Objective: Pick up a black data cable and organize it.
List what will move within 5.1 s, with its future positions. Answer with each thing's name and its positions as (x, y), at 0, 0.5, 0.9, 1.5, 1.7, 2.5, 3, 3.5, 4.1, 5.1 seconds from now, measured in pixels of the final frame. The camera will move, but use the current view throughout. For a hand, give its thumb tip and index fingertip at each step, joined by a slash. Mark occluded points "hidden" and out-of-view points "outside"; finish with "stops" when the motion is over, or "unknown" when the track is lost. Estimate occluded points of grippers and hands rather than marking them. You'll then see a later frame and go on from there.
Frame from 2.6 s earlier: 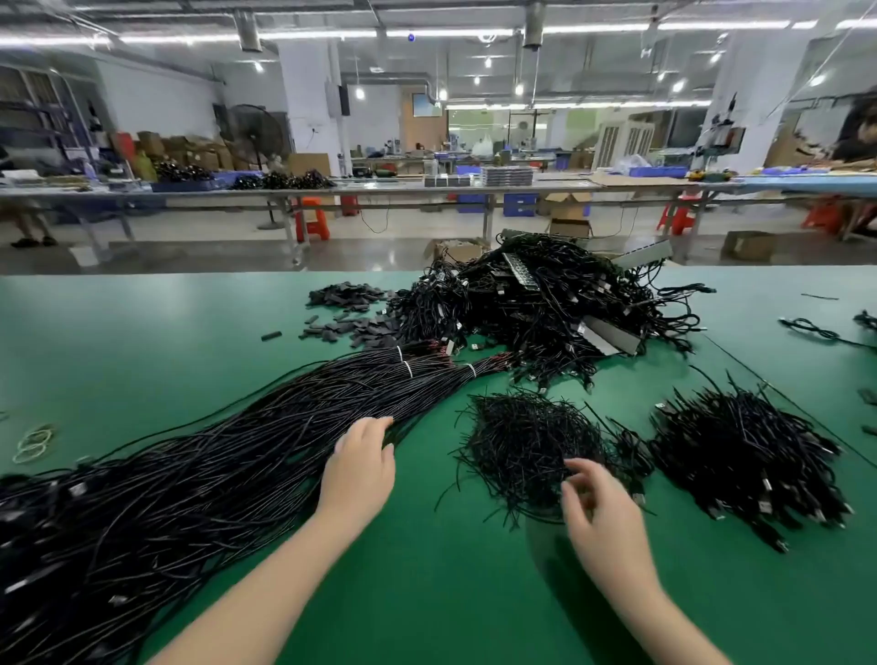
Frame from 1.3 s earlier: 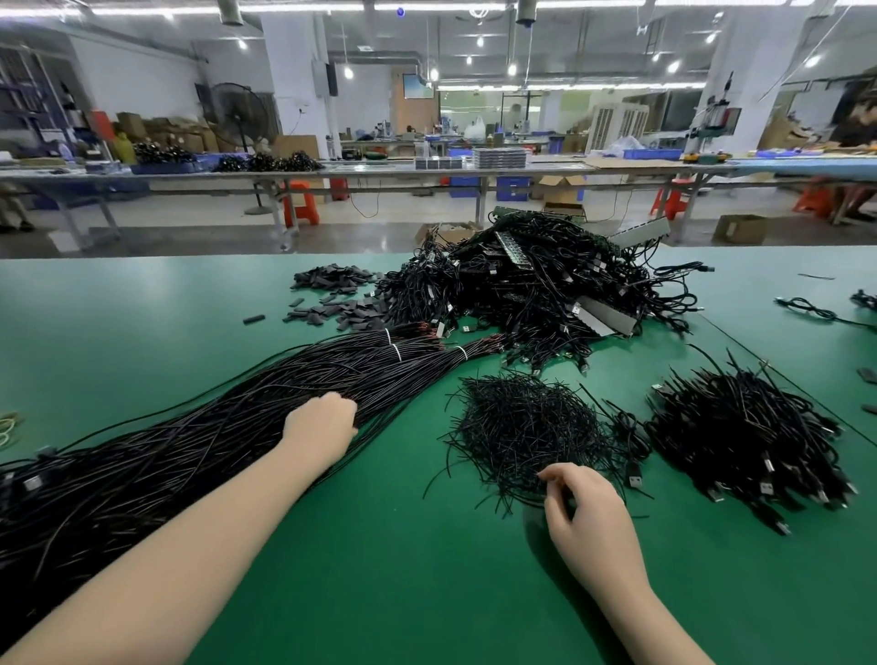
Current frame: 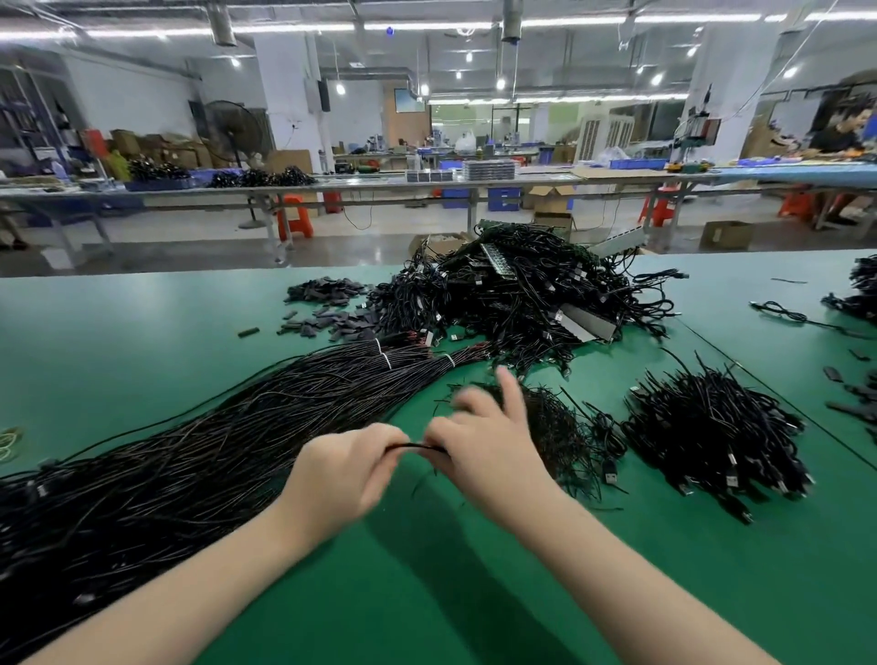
black USB data cable: (411, 446) (374, 330) (465, 321) (612, 552) (690, 597) (644, 593) (661, 609) (476, 500) (476, 520) (485, 509)
left hand: (403, 447)/(403, 435) (226, 423)/(228, 420) (230, 423)/(237, 412) (380, 484)/(402, 467) (404, 474)/(435, 459) (437, 465)/(467, 451) (450, 461)/(463, 483) (474, 471)/(510, 483) (461, 465)/(453, 510) (482, 465)/(518, 484)
right hand: (415, 449)/(431, 427) (463, 234)/(472, 235) (691, 233)/(694, 243) (728, 552)/(681, 463) (499, 579)/(518, 449) (491, 525)/(487, 521) (475, 571)/(492, 585) (500, 480)/(482, 505) (490, 547)/(555, 556) (503, 487)/(484, 500)

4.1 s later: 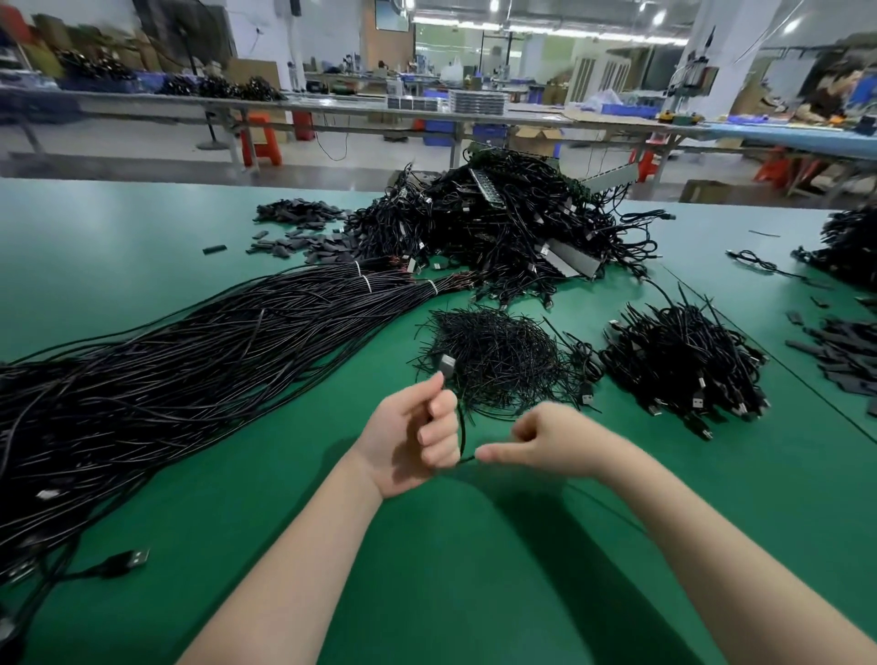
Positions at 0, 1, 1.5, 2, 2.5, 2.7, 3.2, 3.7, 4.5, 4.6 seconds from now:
black USB data cable: (460, 425) (468, 419) (464, 419) (489, 436) (498, 426) (489, 425) (507, 415) (489, 442) (459, 377) (459, 377)
left hand: (448, 373)/(441, 412) (467, 379)/(501, 398) (453, 379)/(471, 384) (495, 400)/(501, 426) (491, 401)/(501, 424) (494, 403)/(498, 430) (486, 404)/(496, 335) (475, 428)/(476, 426) (464, 384)/(467, 409) (463, 385)/(467, 410)
right hand: (472, 452)/(534, 460) (489, 397)/(468, 409) (464, 440)/(488, 448) (471, 453)/(485, 439) (484, 428)/(501, 440) (483, 430)/(493, 433) (492, 396)/(505, 427) (492, 431)/(503, 454) (557, 399)/(554, 405) (556, 401)/(555, 400)

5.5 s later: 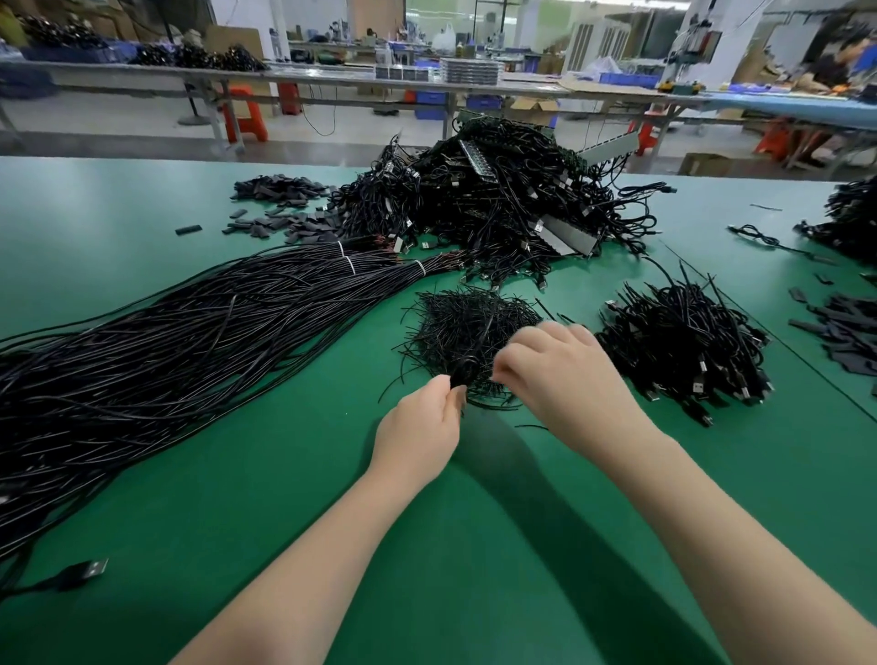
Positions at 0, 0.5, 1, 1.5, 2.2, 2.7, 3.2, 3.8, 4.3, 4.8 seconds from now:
black USB data cable: (460, 381) (484, 399) (509, 408) (480, 387) (474, 405) (491, 406) (486, 420) (495, 420) stops
black twist tie: (489, 380) (475, 388) (502, 398) (490, 395) (486, 401) (499, 400) (497, 401) (507, 405) stops
left hand: (457, 382)/(442, 412) (483, 404)/(467, 425) (497, 411)/(483, 429) (480, 386)/(490, 391) (477, 386)/(479, 396) (494, 390)/(503, 403) (497, 407)/(509, 401) (503, 407)/(514, 405) (505, 409)/(510, 400) (502, 402)/(508, 404)
right hand: (499, 375)/(510, 374) (466, 374)/(468, 376) (497, 391)/(510, 402) (497, 384)/(501, 398) (496, 398)/(501, 395) (514, 394)/(509, 394) (505, 398)/(504, 406) (513, 405)/(512, 413) (511, 407)/(507, 412) (518, 402)/(518, 412)

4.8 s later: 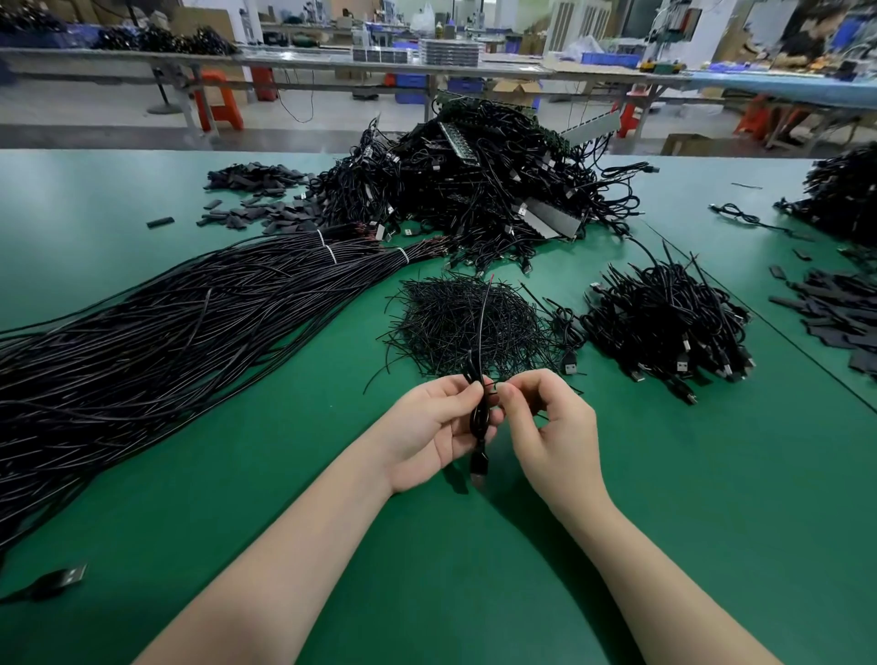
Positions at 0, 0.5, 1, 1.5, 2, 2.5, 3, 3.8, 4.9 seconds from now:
black USB data cable: (480, 407) (477, 407) (483, 407) (500, 392) (490, 402) (495, 407) (504, 391) (495, 391) (495, 404)
black twist tie: (492, 389) (487, 392) (493, 390) (513, 384) (503, 393) stops
left hand: (488, 388)/(493, 390) (485, 396)/(500, 396) (492, 396)/(497, 390) (492, 393)/(511, 378) (500, 396)/(512, 382) (505, 399)/(518, 390) (495, 393)/(510, 371) (499, 388)/(502, 376) (471, 382)/(507, 394)
right hand: (504, 388)/(503, 398) (495, 396)/(497, 401) (500, 393)/(499, 401) (506, 385)/(514, 406) (506, 394)/(507, 408) (507, 385)/(523, 420) stops

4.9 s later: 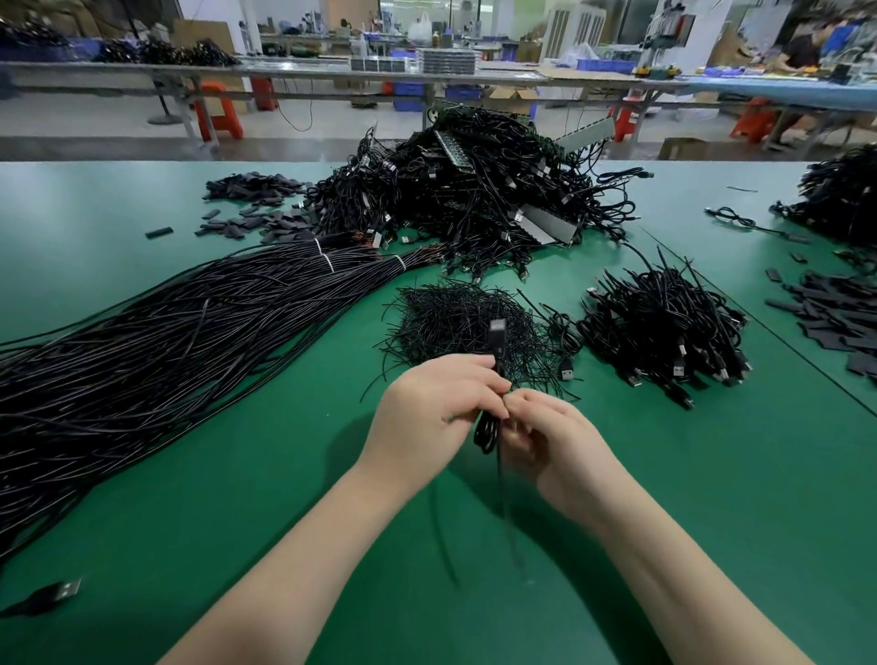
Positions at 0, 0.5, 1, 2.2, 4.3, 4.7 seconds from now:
black USB data cable: (491, 411) (496, 395) (485, 383) (487, 404) (580, 348) (581, 362)
black twist tie: (504, 398) (506, 401) (501, 388) (500, 401) (576, 350) (580, 359)
left hand: (466, 390)/(502, 401) (508, 409)/(518, 390) (491, 391)/(507, 382) (500, 403)/(509, 399) unknown
right hand: (500, 401)/(521, 425) (513, 394)/(523, 427) (492, 395)/(491, 410) (508, 399)/(515, 421) (557, 355)/(577, 344) (600, 358)/(599, 335)

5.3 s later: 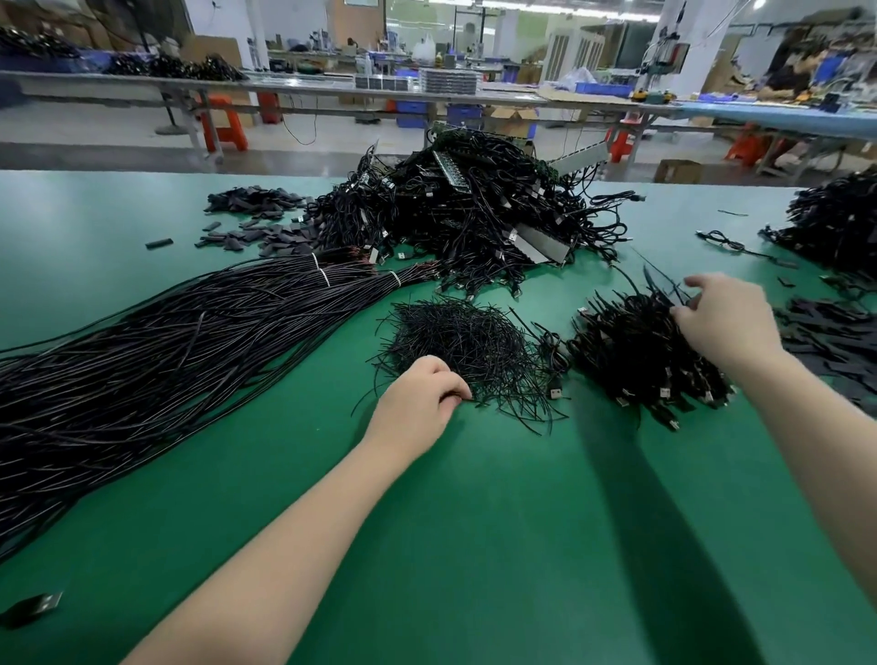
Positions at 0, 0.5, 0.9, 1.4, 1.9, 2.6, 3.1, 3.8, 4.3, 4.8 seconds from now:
black USB data cable: (677, 313) (643, 310) (653, 323) stops
black USB data cable: hidden hidden (221, 268) (300, 307) (273, 174) (500, 327) (558, 419) (556, 421) (551, 434) (560, 413)
left hand: (453, 393)/(467, 395) (296, 316)/(283, 305) (196, 211)/(206, 228) (292, 319)/(291, 311) (147, 342)/(144, 374) (272, 260)/(294, 270) (305, 246)/(298, 256) (344, 280)/(344, 276) (396, 259)/(401, 264) (434, 247)/(485, 267)
right hand: (682, 306)/(686, 283) (632, 294)/(637, 275) (493, 403)/(482, 387) (297, 295)/(322, 278) outside/(408, 4) (684, 332)/(691, 344) (568, 626)/(615, 607) (561, 660)/(587, 568) (421, 347)/(454, 287) (424, 301)/(426, 337)

